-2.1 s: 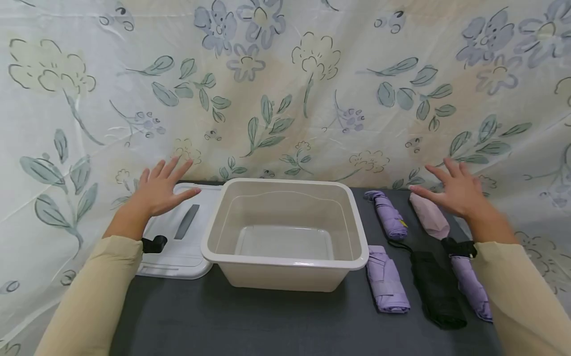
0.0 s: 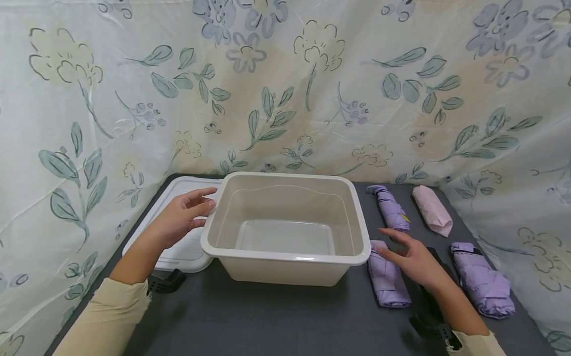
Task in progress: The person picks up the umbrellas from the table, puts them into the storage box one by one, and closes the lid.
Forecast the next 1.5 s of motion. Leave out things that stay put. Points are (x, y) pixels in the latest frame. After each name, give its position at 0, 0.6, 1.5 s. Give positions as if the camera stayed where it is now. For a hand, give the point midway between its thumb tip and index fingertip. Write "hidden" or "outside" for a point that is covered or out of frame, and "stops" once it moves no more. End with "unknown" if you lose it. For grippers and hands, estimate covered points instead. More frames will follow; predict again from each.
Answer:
right hand: (381, 240) (384, 257) (386, 264)

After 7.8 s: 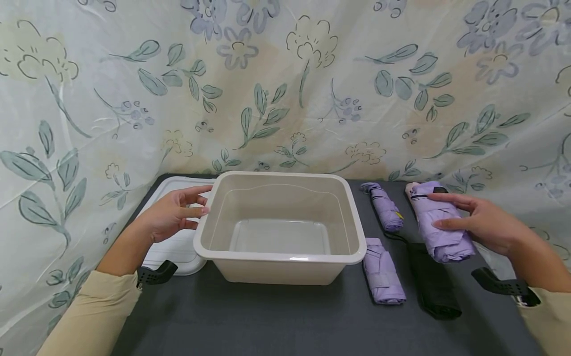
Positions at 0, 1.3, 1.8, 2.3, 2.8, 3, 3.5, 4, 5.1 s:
lavender folded umbrella with black handle: (440, 222) (381, 195) (346, 192) (311, 198) (284, 208) (278, 212) (263, 222) (250, 230) (242, 238)
right hand: (434, 208) (377, 177) (344, 176) (309, 182) (279, 195) (272, 200) (256, 214) (243, 225) (240, 235)

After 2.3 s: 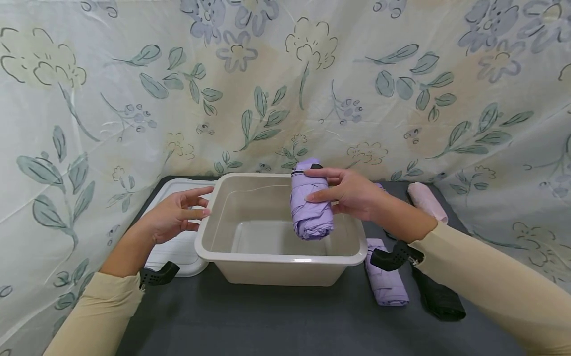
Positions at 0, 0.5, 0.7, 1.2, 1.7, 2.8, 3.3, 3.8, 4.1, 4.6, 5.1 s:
lavender folded umbrella with black handle: (311, 200) (284, 210) (278, 215) (264, 224) (251, 232) (243, 240) stops
right hand: (309, 184) (280, 197) (272, 202) (257, 216) (244, 227) (241, 237) (242, 235) (240, 234) (245, 224) (257, 201) (277, 187)

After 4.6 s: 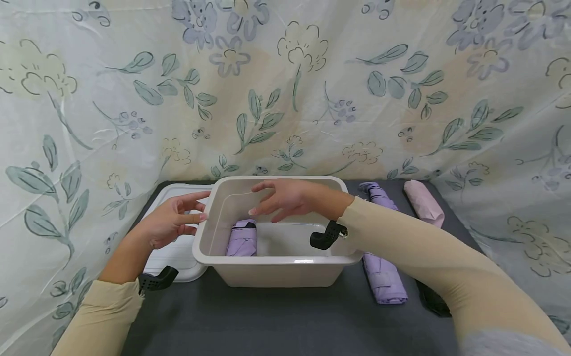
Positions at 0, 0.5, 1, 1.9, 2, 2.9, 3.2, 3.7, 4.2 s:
right hand: (253, 203) (271, 188) (307, 181) (374, 198) (380, 201) (425, 226) (430, 235) (435, 248) (442, 258)

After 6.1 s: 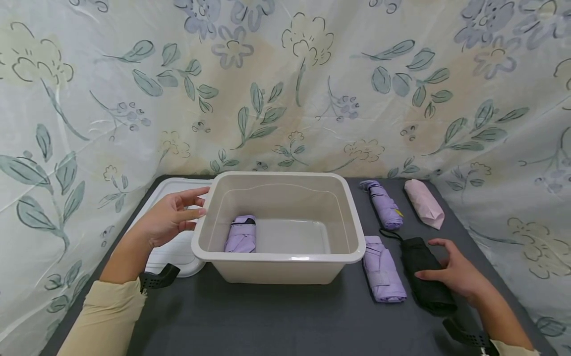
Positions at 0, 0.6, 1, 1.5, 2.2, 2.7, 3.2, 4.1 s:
black folded umbrella: (426, 276) (425, 275) (421, 270) (419, 263) (420, 252) (417, 242) (409, 225) (375, 206)
right hand: (427, 257) (416, 262) (416, 259) (413, 251) (416, 239) (413, 229) (406, 211) (372, 188)

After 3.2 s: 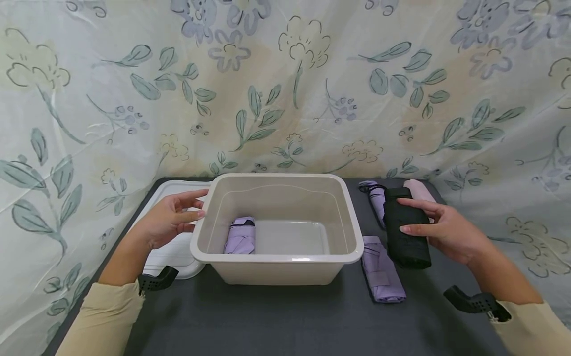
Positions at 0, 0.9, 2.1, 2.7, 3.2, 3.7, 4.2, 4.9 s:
black folded umbrella: (406, 228) (370, 209) (314, 211) (297, 217) (289, 222) (276, 228) (262, 234) (257, 236)
right hand: (403, 214) (368, 191) (311, 195) (290, 203) (279, 210) (265, 221) (252, 227) (249, 232)

